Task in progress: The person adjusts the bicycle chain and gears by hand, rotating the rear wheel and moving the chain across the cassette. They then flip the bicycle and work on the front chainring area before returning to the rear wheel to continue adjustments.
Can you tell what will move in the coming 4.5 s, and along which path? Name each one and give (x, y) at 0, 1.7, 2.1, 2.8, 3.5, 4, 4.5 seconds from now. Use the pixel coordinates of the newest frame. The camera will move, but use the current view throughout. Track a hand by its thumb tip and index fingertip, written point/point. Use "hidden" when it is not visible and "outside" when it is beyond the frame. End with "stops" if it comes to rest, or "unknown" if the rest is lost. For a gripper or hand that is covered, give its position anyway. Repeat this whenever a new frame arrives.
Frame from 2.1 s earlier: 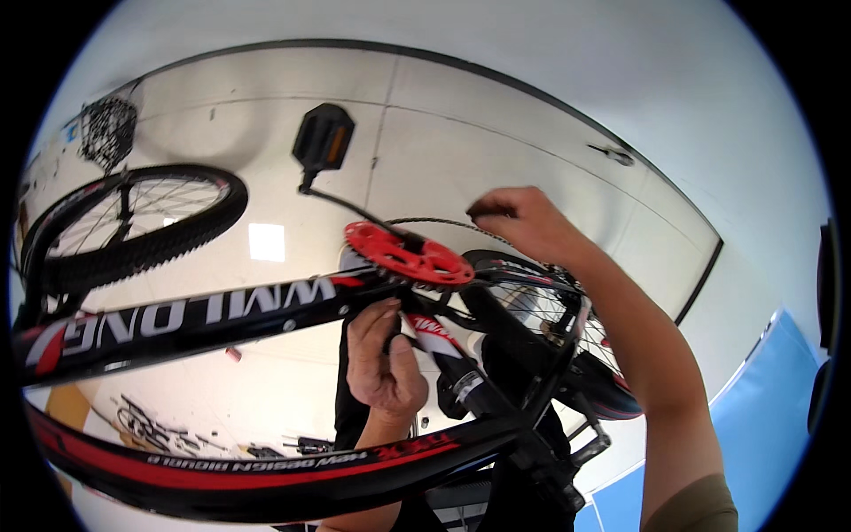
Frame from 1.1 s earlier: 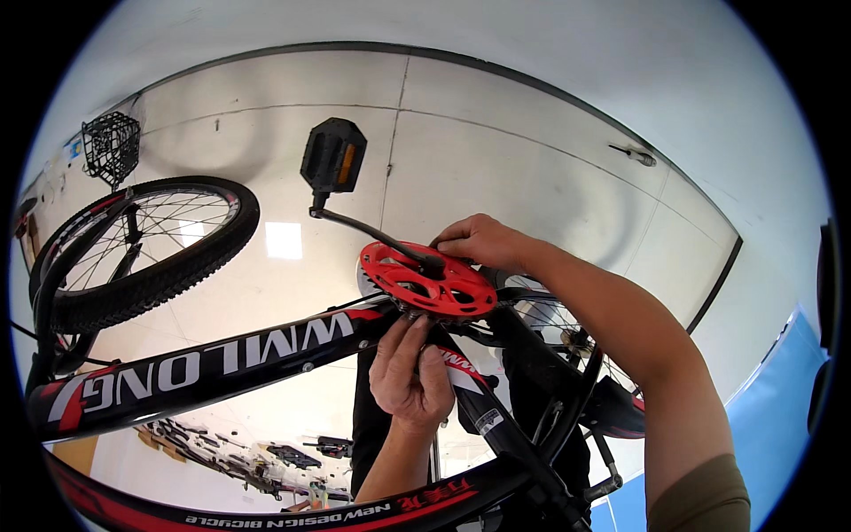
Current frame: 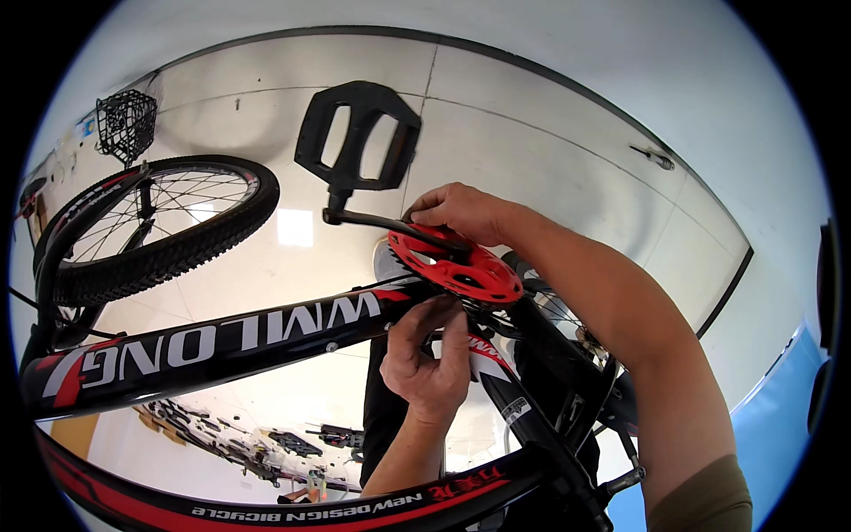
bicycle chain: (481, 313) (502, 301) (496, 306) (432, 292) (388, 265) (443, 295) (449, 293)
red chainring with crank and pedals: (455, 262) (455, 262) (455, 262) (455, 262) (455, 262) (440, 250) (450, 252)
left hand: (461, 315)/(432, 304) (449, 299)/(431, 287) (456, 301)/(436, 287) (467, 317)/(442, 299) (473, 309)/(461, 312) (332, 305)/(348, 294) (406, 264)/(397, 255)
right hand: (413, 219)/(409, 223) (516, 314)/(525, 293) (526, 341)/(518, 329) (465, 334)/(454, 332) (408, 288)/(391, 255) (456, 321)/(431, 279) (467, 326)/(430, 274)

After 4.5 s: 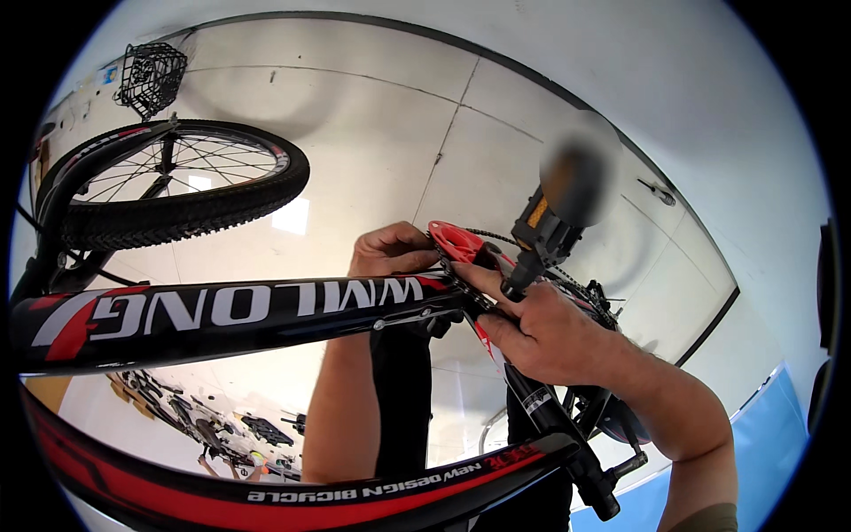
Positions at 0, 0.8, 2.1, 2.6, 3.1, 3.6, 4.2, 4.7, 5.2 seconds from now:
bicycle chain: (476, 290) (445, 278) (487, 299) (491, 309) (492, 308) (496, 308) (496, 308) (496, 302) (513, 309)
left hand: (434, 258)/(427, 249) (432, 261)/(441, 244) (416, 235)/(426, 220) stops
right hand: (495, 321)/(465, 269) (469, 304)/(467, 286) (507, 330)/(520, 321) (512, 333)/(521, 324) (514, 333)/(521, 322) (515, 333)/(526, 322) (517, 330)/(527, 321) (514, 327)/(525, 317) (531, 331)/(544, 327)

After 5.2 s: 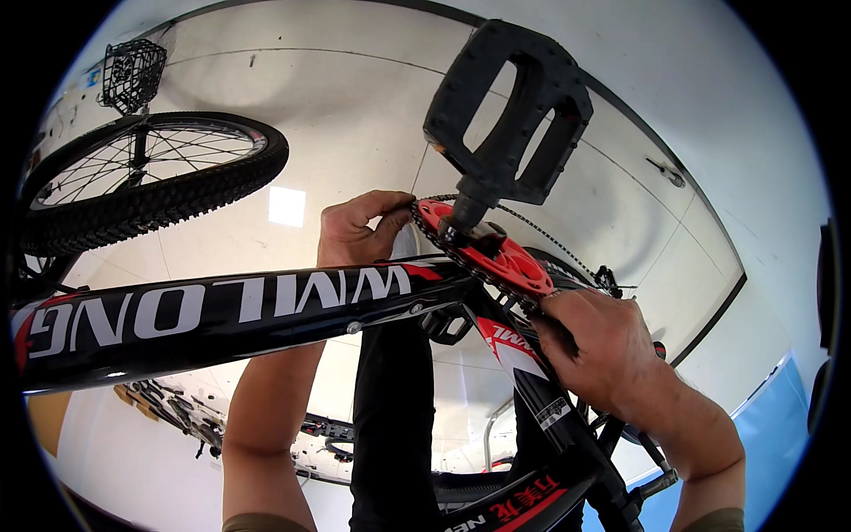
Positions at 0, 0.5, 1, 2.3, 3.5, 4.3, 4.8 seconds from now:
bicycle chain: (519, 298) (561, 290) (580, 286) stops
red chainring with crank and pedals: (484, 247) (492, 251) (494, 247) (514, 257) stops
left hand: (408, 215)/(412, 203) (409, 225)/(423, 205) (384, 230)/(409, 205) (397, 218)/(429, 210) (355, 239)/(382, 227) (282, 415)/(283, 399) (365, 515)/(352, 476)
right hand: (544, 326)/(559, 322) (613, 330)/(618, 316) (697, 472)/(712, 444) (444, 388)/(440, 385) (442, 384)/(440, 379) (604, 438)/(595, 426) (573, 485)/(570, 481)

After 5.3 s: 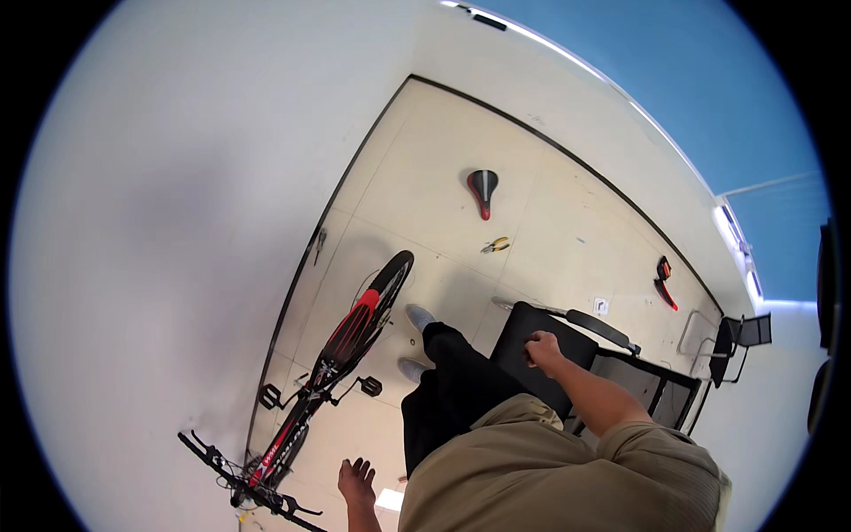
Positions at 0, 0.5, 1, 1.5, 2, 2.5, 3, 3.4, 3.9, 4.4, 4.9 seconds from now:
left hand: (344, 463)/(347, 459) (345, 462)/(348, 459) (363, 380)/(364, 380) (377, 364)/(376, 371) (359, 187)/(358, 194) (450, 309)/(451, 314) (551, 225)/(551, 229) (489, 255)/(489, 254) (387, 233)/(387, 243) (377, 290)/(382, 295) (371, 294)/(375, 290)
right hand: (528, 344)/(524, 342) (553, 346)/(549, 343) (585, 272)/(581, 270) (576, 205)/(570, 204) (582, 162)/(578, 162) (489, 68)/(490, 67) (370, 91)/(368, 98) (357, 123)/(355, 129) (364, 248)/(366, 250) (359, 319)/(360, 318) (366, 315)/(367, 312)

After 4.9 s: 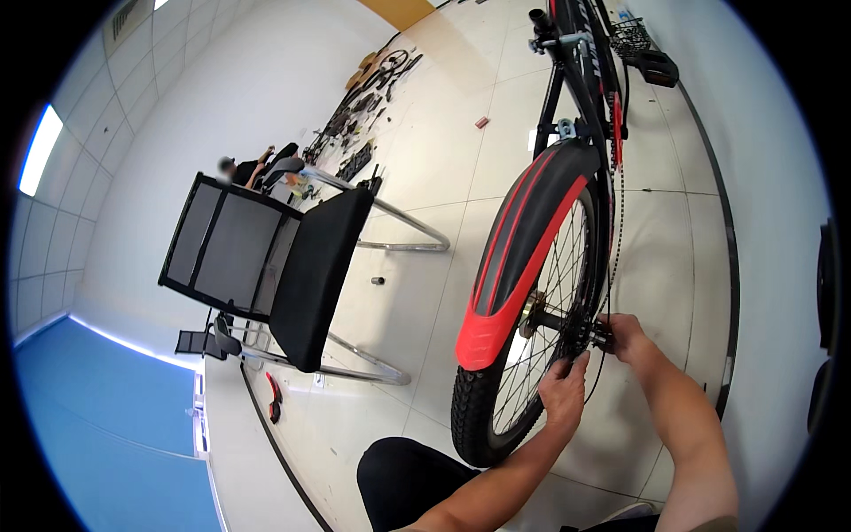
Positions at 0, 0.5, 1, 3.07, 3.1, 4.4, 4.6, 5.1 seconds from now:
bicycle chain: (617, 246) (622, 248) (645, 258) (642, 279) (641, 279) (647, 292) (644, 289) (595, 290)
left hand: (585, 356)/(581, 366) (576, 356)/(569, 358) (548, 356)/(542, 358) (551, 366)/(547, 364) (551, 366)/(546, 364) (545, 364)/(541, 362) (547, 360)/(540, 357) (551, 362)/(543, 354)
right hand: (600, 315)/(600, 321) (598, 310)/(593, 317) (588, 310)/(586, 310) (601, 300)/(598, 305) (601, 300)/(598, 306) (612, 295)/(610, 299) (613, 287)/(610, 290) (619, 239)/(612, 227)

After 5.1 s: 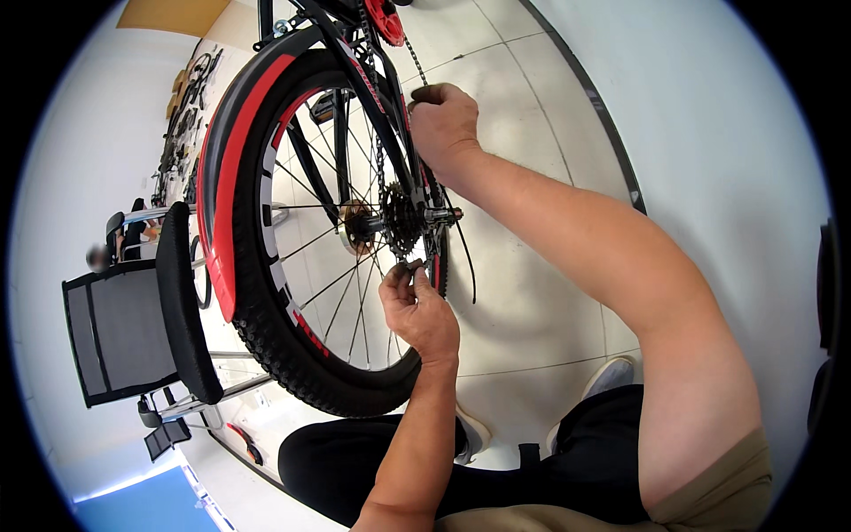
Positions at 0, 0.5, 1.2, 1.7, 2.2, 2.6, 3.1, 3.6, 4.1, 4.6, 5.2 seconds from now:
bicycle chain: (380, 166) (428, 129) (425, 128) (422, 133) (420, 137) (423, 134) (430, 130) (434, 131) stops
left hand: (416, 270)/(402, 265) (420, 275)/(398, 262) (417, 288)/(399, 261) (416, 261)/(400, 249) (411, 257)/(406, 250) (402, 258)/(400, 252) (407, 257)/(393, 247) (428, 295)/(399, 277) (241, 397)/(168, 363) (278, 359)/(255, 273) (271, 351)/(256, 273)
right hand: (423, 107)/(412, 101) (420, 269)/(440, 265) (417, 269)/(421, 265) (424, 268)/(430, 271) (424, 270)/(419, 267) (421, 269)/(420, 262) (426, 264)/(432, 263) (420, 281)/(423, 263) (425, 251)/(420, 268) (422, 257)/(411, 266) (422, 262)/(412, 270)

